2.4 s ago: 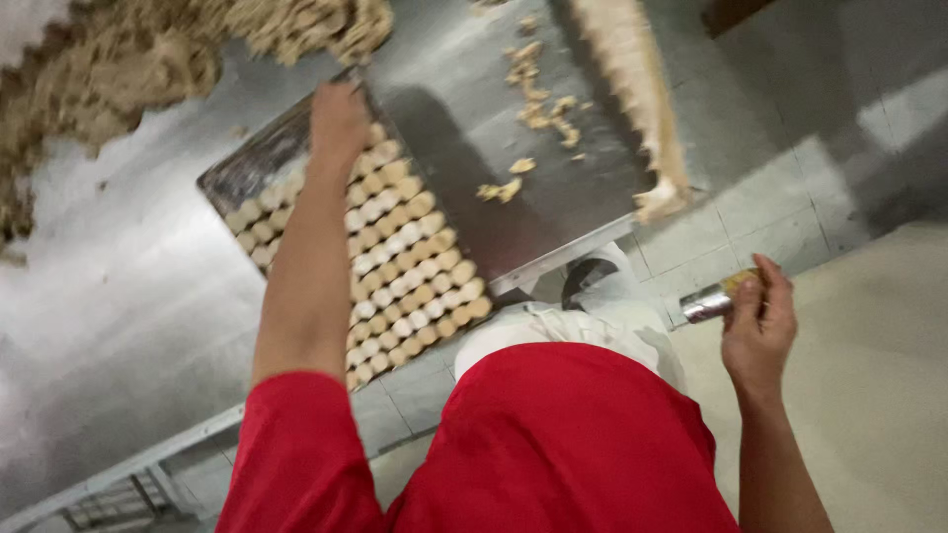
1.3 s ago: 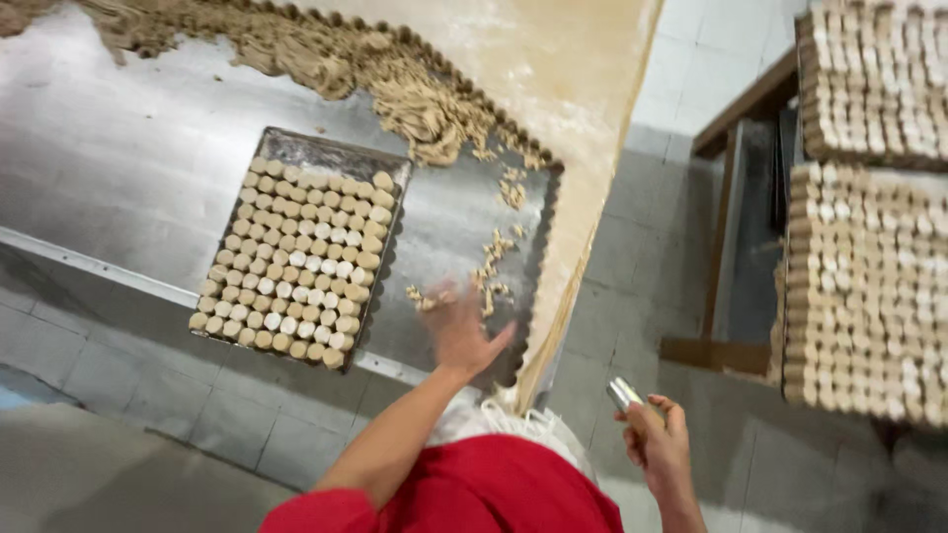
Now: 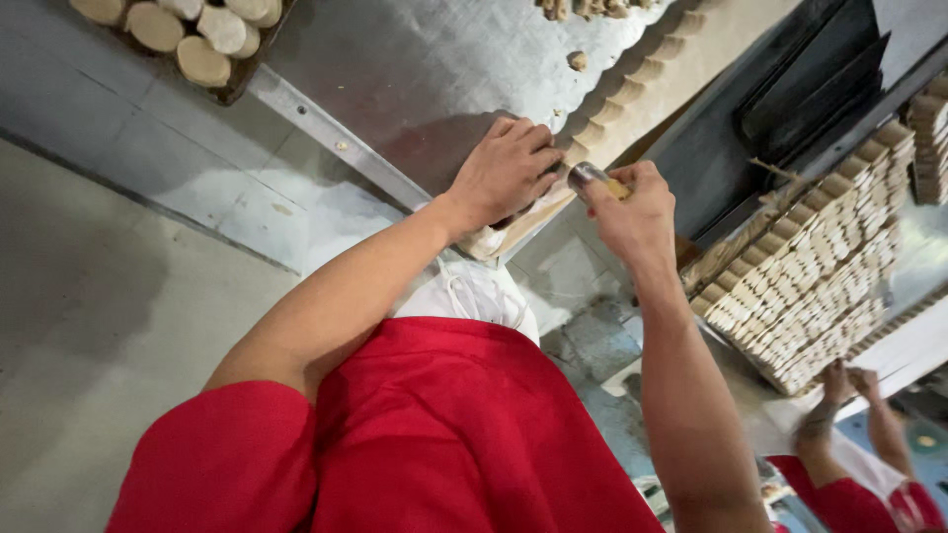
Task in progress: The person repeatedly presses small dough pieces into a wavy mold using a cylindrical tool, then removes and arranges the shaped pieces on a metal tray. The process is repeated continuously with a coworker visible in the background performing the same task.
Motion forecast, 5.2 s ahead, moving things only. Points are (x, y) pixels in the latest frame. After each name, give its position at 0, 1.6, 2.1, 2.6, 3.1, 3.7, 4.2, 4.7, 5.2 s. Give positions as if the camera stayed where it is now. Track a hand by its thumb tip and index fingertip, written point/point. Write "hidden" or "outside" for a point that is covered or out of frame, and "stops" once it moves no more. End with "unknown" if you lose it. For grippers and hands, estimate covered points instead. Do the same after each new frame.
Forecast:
metal cylindrical dough cutter with wooden handle: (595, 182) (567, 192) (662, 198) (617, 234) (634, 206) (624, 152) (643, 162) (612, 159) (681, 187)
stack of round dough discs: hidden (545, 156) (527, 107) hidden hidden hidden hidden hidden hidden
left hand: (554, 184)/(557, 162) (551, 171)/(564, 135) (553, 59)/(571, 64) outside unknown
right hand: (593, 183)/(614, 185) (554, 203)/(562, 187) (668, 219)/(712, 199) (596, 243)/(637, 259) (635, 198)/(649, 201) (618, 147)/(632, 150) (642, 152)/(664, 151) (613, 158)/(628, 153) (674, 209)/(718, 197)

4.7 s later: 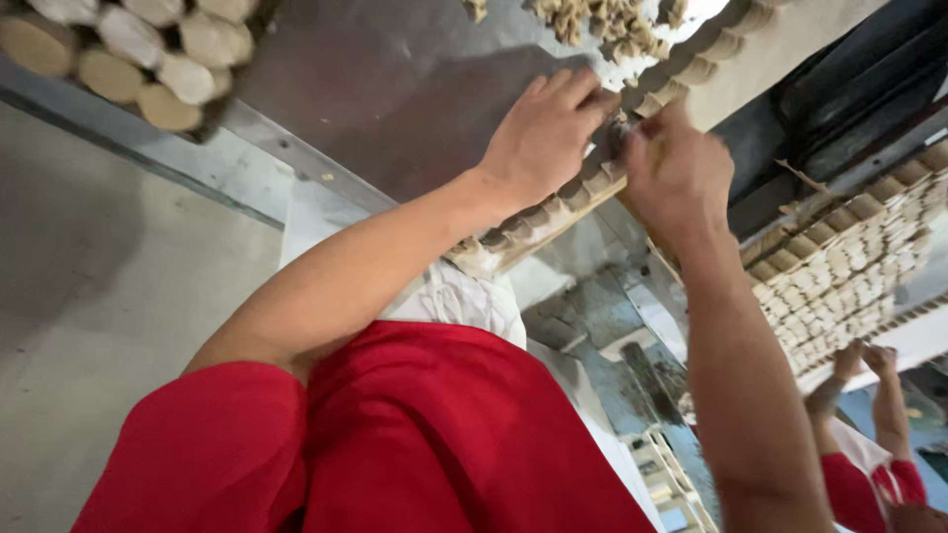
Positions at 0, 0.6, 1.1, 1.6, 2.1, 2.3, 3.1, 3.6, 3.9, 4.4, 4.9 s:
metal cylindrical dough cutter with wooden handle: (633, 139) (706, 196) (614, 239) (687, 184) (690, 135) (680, 147) (700, 119) (707, 221) (700, 222) (690, 268) (754, 180)
stack of round dough discs: hidden hidden hidden hidden hidden hidden hidden (583, 163) outside hidden hidden
left hand: (585, 130)/(614, 94) outside/(636, 6) outside unknown
right hand: (633, 139)/(652, 134) (693, 221)/(749, 214) (600, 236)/(636, 245) (686, 186)/(703, 195) (692, 119)/(712, 126) (676, 146)/(703, 135) (714, 103)/(729, 114) (672, 222)/(738, 193) (699, 239)/(748, 224) (666, 261)/(674, 261) (759, 183)/(772, 186)

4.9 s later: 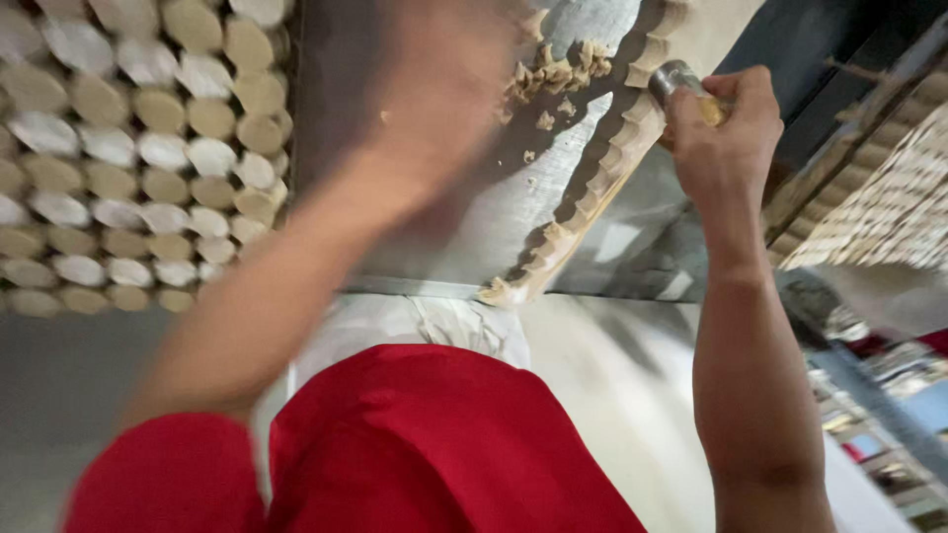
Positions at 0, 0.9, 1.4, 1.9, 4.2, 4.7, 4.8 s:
metal cylindrical dough cutter with wooden handle: (686, 95) (670, 51) (654, 43) (690, 28) (607, 153) (624, 199) (673, 179)
left hand: (490, 54)/(499, 22) (594, 91)/(621, 63) (582, 90)/(603, 40) (599, 61)/(623, 50) unknown
right hand: (689, 96)/(709, 89) (673, 58)/(701, 44) (646, 35)/(663, 32) (691, 21)/(715, 11) (644, 188)/(619, 190) (611, 205)/(645, 187) (660, 183)/(696, 160)

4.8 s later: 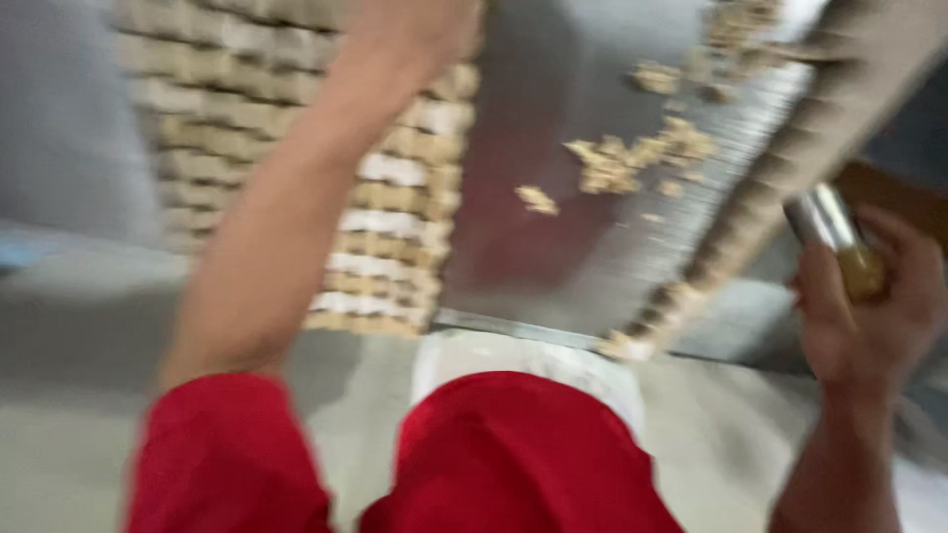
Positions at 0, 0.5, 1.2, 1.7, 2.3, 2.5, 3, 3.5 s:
metal cylindrical dough cutter with wooden handle: (837, 240) (912, 52) (927, 40) (886, 6) (871, 204) (821, 193) (773, 181) (646, 300)
right hand: (822, 243)/(864, 222) (911, 56)/(947, 38) (905, 53)/(943, 37) (885, 5)/outside (861, 203)/(857, 187) (809, 191)/(838, 180) (779, 186)/(793, 181) (652, 299)/(652, 276)

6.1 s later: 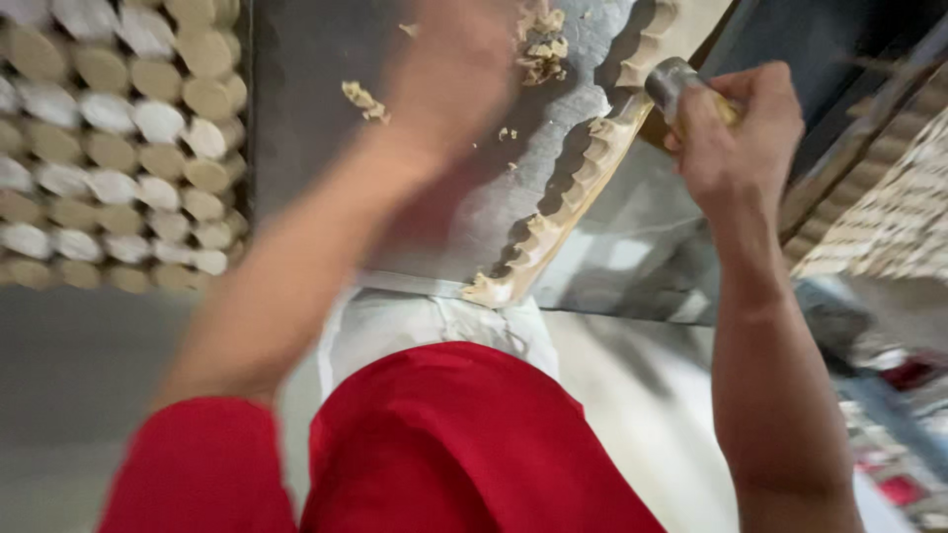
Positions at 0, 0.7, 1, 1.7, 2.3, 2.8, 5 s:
metal cylindrical dough cutter with wooden handle: (689, 96) (662, 94) (688, 63) (670, 95) (683, 27) (508, 214) outside
right hand: (696, 93)/(713, 92) (655, 100)/(675, 85) (691, 59)/(710, 52) (664, 91)/(684, 61) outside/(696, 11) (521, 247)/(537, 207) (805, 5)/outside

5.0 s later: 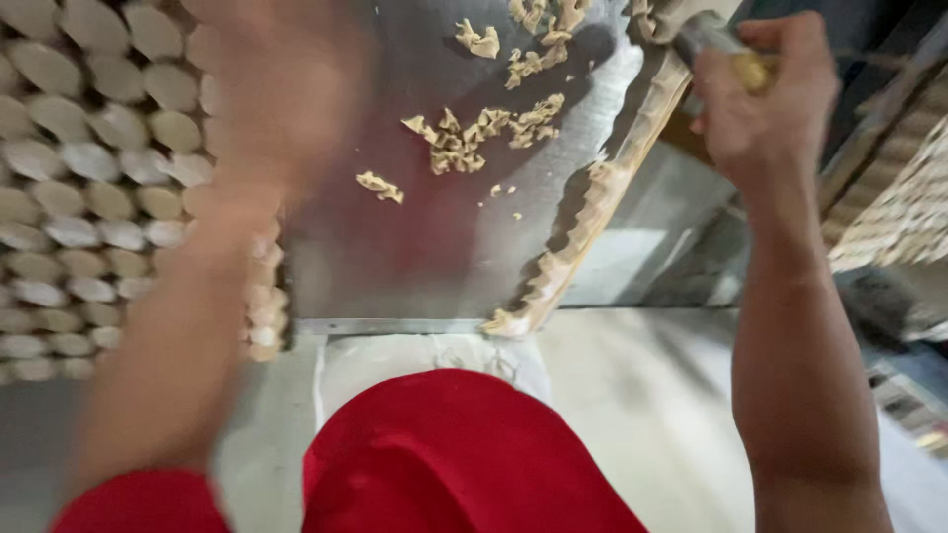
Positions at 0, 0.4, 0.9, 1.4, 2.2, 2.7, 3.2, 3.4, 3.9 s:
metal cylindrical dough cutter with wooden handle: (723, 52) (731, 24) (706, 66) outside (630, 207) (557, 281) (570, 311) (587, 331) (618, 340)
right hand: (715, 59)/(747, 43) (721, 22)/(758, 1) (696, 67)/(718, 42) outside (624, 240)/(679, 197) (560, 286)/(589, 264) (598, 303)/(607, 277) (621, 322)/(619, 299) (613, 345)/(631, 325)

